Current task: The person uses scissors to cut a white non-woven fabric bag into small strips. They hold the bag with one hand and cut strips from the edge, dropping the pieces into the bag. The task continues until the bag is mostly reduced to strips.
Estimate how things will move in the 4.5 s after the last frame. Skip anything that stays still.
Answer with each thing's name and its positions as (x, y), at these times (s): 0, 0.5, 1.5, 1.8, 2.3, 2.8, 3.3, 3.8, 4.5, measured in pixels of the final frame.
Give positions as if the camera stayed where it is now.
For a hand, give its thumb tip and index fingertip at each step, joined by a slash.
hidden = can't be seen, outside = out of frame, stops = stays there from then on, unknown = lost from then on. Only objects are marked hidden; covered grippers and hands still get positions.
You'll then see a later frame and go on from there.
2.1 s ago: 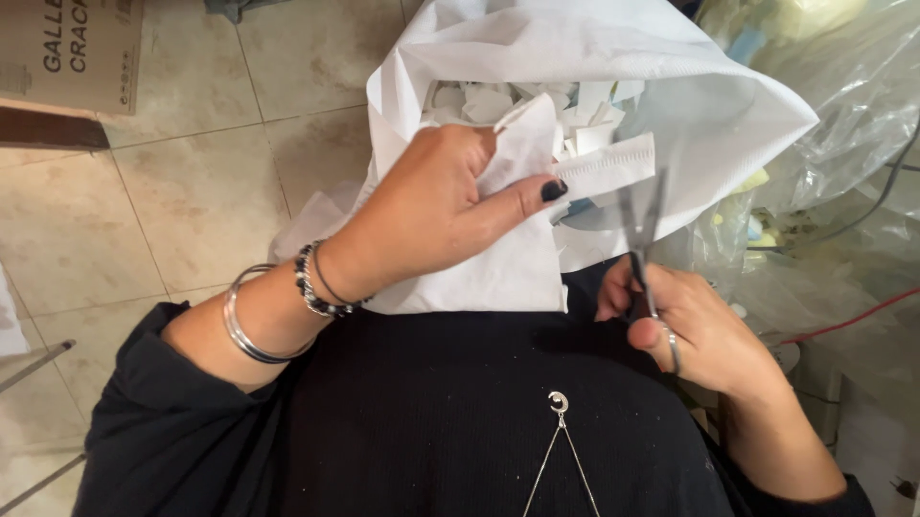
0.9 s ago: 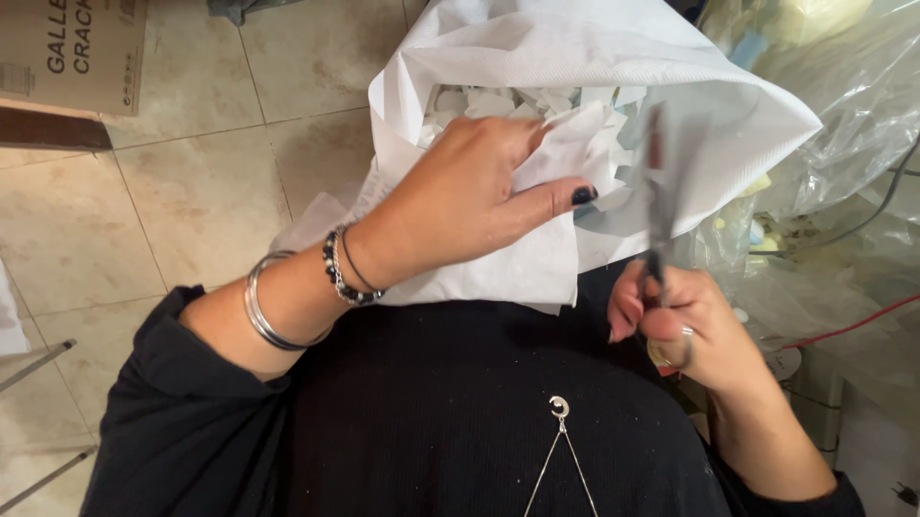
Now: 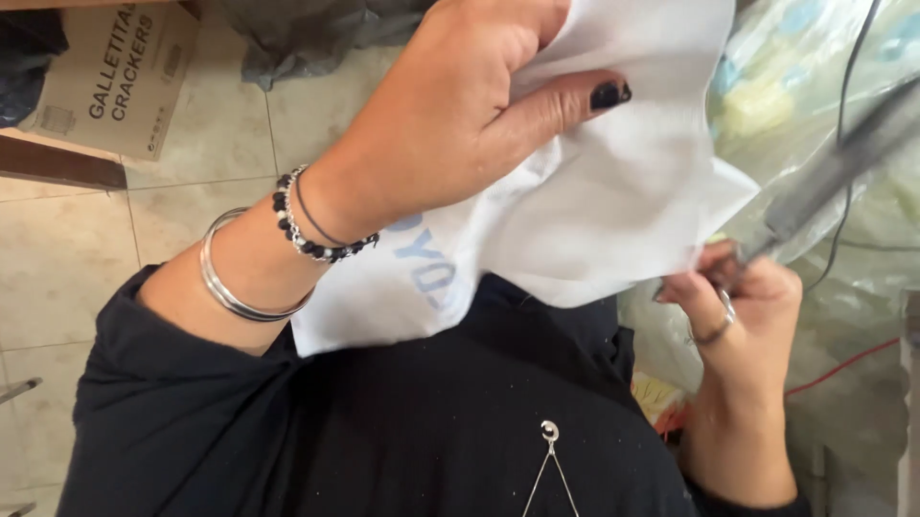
metal scissors: (788, 215) (677, 330) (662, 290) (650, 295) (648, 282) (642, 281) (606, 291) (738, 256) (807, 202)
white fabric piece with blue lettering: (561, 215) (594, 227) (560, 247) (546, 283) (526, 287) (519, 314) (497, 307) (555, 285) (508, 332)
left hand: (610, 75)/(514, 86) (681, 111)/(654, 99) (648, 212)/(601, 148) (650, 251)/(576, 181) (647, 214)/(594, 235) (633, 268)/(584, 263) (601, 271)/(615, 273) (623, 218)/(654, 168) (617, 281)/(661, 228)
right hand: (677, 276)/(676, 277) (667, 405)/(641, 342) (626, 352)/(647, 345) (625, 354)/(624, 317) (624, 347)/(638, 332) (620, 351)/(638, 330) (595, 368)/(618, 358) (643, 291)/(658, 257) (716, 245)/(700, 251)

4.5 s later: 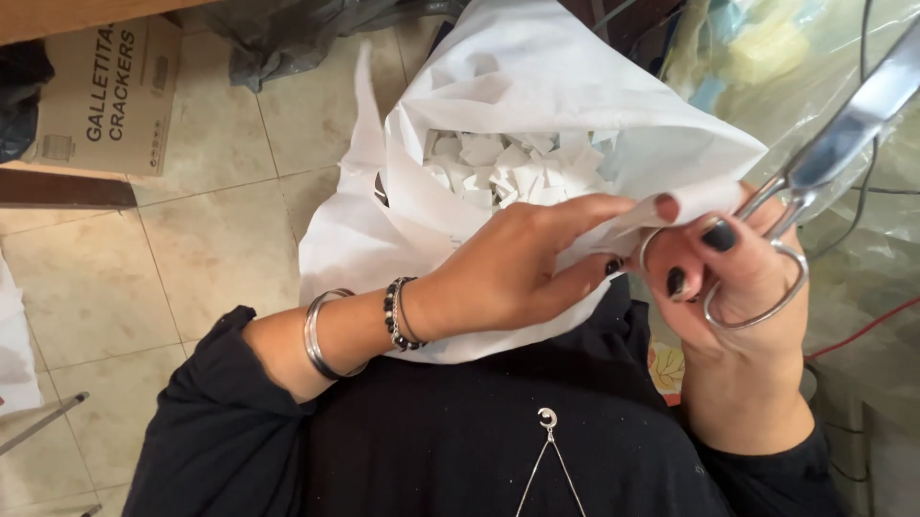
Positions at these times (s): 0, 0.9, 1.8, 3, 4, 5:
metal scissors: (805, 175) (660, 224) (798, 205) (773, 210) (605, 268) (601, 268)
white fabric piece with blue lettering: (496, 337) (508, 309) (513, 325) (489, 354) (466, 312) (483, 299)
left hand: (607, 274)/(648, 215) (579, 201)/(582, 251) (596, 254)/(606, 243) (567, 305)/(579, 229) (548, 240)/(563, 246) (550, 210)/(550, 203)
right hand: (708, 230)/(691, 236) (597, 272)/(597, 241) (661, 223)/(676, 222) (658, 229)/(670, 218) (593, 334)/(630, 314) (587, 330)/(593, 312)

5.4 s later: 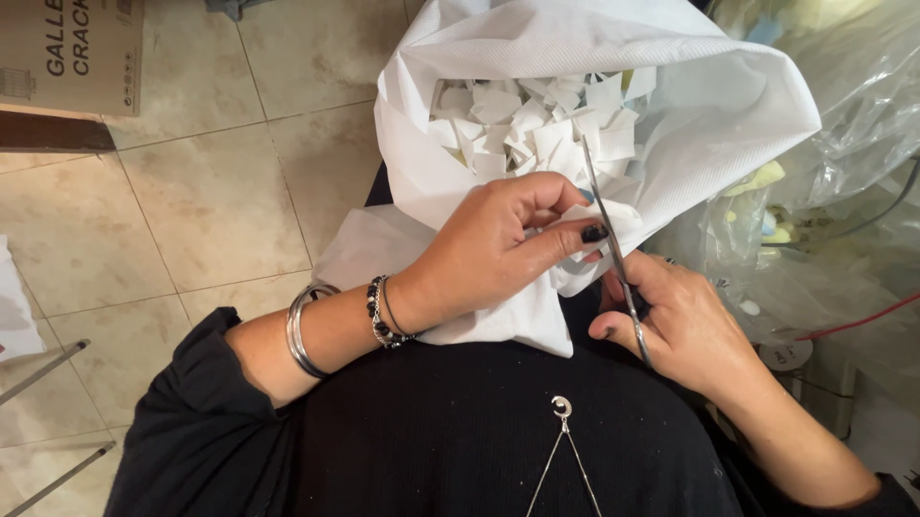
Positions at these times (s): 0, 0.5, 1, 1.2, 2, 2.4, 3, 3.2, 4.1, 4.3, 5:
metal scissors: (617, 256) (612, 256) (614, 263) (629, 258) (630, 264) (783, 231) (863, 178) (903, 175) (699, 261) (691, 256) (698, 268)
white fabric piece with blue lettering: (496, 316) (497, 323) (499, 311) (496, 315) (495, 305) (531, 305) (520, 286) (560, 242) (510, 241) (507, 211) (496, 306)
left hand: (600, 228)/(585, 237) (599, 240)/(564, 262) (593, 232)/(570, 218) (593, 246)/(583, 208) (575, 214)/(573, 220) (599, 196)/(633, 140) (564, 190)/(531, 172) (575, 161)/(565, 160) unknown
right hand: (592, 320)/(624, 303) (591, 322)/(623, 315) (603, 336)/(630, 320) (608, 321)/(646, 316) (612, 319)/(628, 333) (733, 350)/(645, 226) (666, 220)/(681, 207) (687, 215)/(699, 196) (647, 353)/(666, 313) (645, 359)/(661, 323) (648, 370)/(663, 306)

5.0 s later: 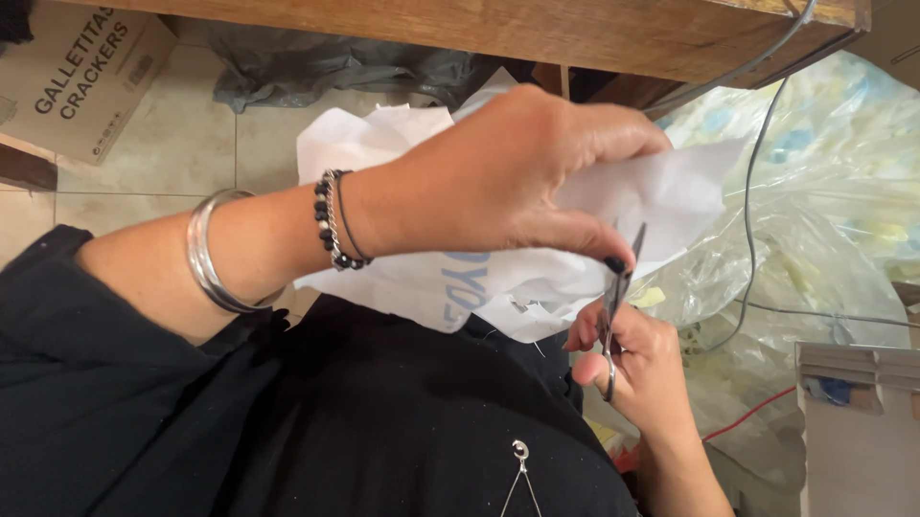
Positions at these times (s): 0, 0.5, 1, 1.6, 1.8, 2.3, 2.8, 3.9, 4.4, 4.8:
metal scissors: (614, 309) (611, 307) (592, 307) (628, 365) (649, 349) (620, 321) (606, 321) (603, 317) (594, 325) (593, 321)
white fabric piece with blue lettering: (510, 266) (489, 294) (478, 296) (500, 327) (490, 349) (453, 356) (453, 346) (452, 355) (465, 350) (462, 347)
left hand: (640, 272)/(645, 184) (593, 292)/(673, 192) (587, 295)/(622, 255) (574, 338)/(656, 247) (549, 367)/(626, 286) (478, 357)/(532, 288) (484, 349)/(537, 275) (501, 355)/(550, 282) (520, 349)/(569, 273) (510, 343)/(547, 291)
right hand: (585, 371)/(590, 347) (584, 370)/(588, 359) (568, 373)/(588, 369) (682, 417)/(605, 415) (704, 403)/(610, 400) (631, 364)/(605, 389) (636, 361)/(595, 387) (585, 364)/(589, 386) (606, 371)/(580, 380) (575, 363)/(584, 388)

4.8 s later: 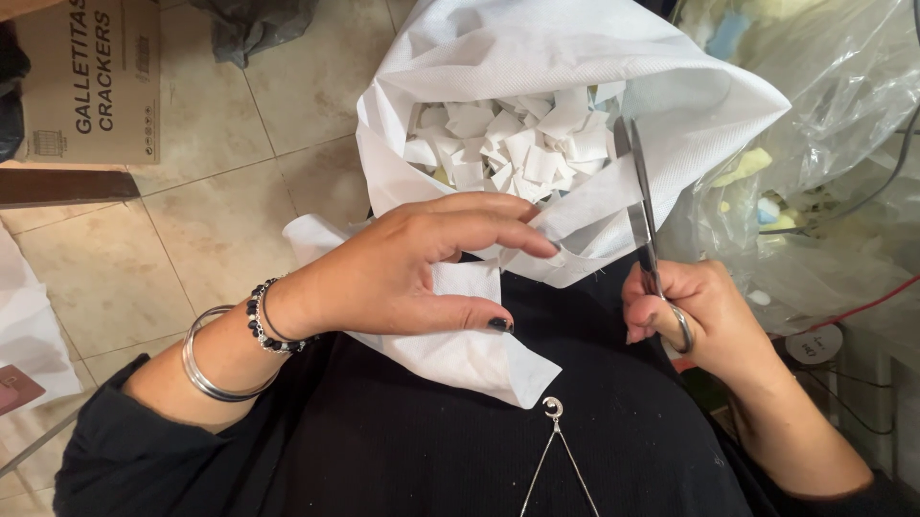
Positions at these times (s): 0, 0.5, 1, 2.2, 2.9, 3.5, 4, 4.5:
metal scissors: (644, 241) (626, 258) (640, 238) (763, 250) (756, 192) (667, 265) (658, 277) (654, 259)
white fabric piece with blue lettering: (446, 345) (448, 345) (438, 335) (459, 266) (476, 256) (382, 209) (453, 203) (442, 219)
left hand: (508, 324)/(548, 247) (521, 322)/(569, 225) (498, 309)/(538, 221) (549, 192)/(549, 114) (439, 221)/(427, 198) unknown
right hand: (623, 300)/(640, 325) (638, 332)/(631, 322) (619, 309)/(634, 326) (710, 360)/(652, 267) (616, 235)/(626, 222) (650, 375)/(621, 301) (631, 403)/(606, 305) (618, 353)/(631, 312)

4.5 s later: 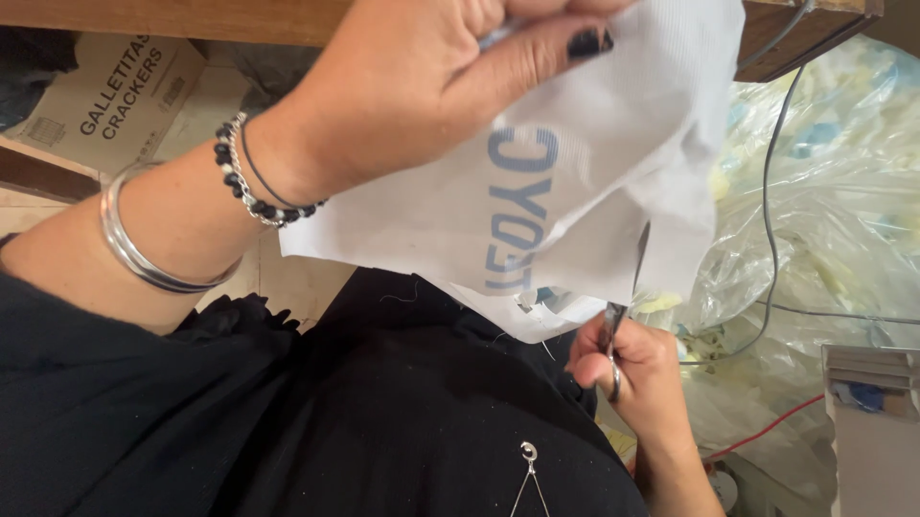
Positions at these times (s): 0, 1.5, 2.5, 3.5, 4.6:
metal scissors: (615, 313) (617, 301) (572, 327) (619, 319) (594, 307)
white fabric piece with blue lettering: (553, 194) (555, 261) (452, 315) (460, 372) (473, 361)
left hand: (591, 38)/(645, 18) (590, 186)/(640, 176) (532, 293)/(603, 248) (461, 368)/(522, 283) (484, 360)/(539, 274)
right hand: (588, 372)/(591, 361) (583, 353)/(593, 343) (554, 378)/(590, 370) (650, 361)/(603, 382) (612, 354)/(599, 382)

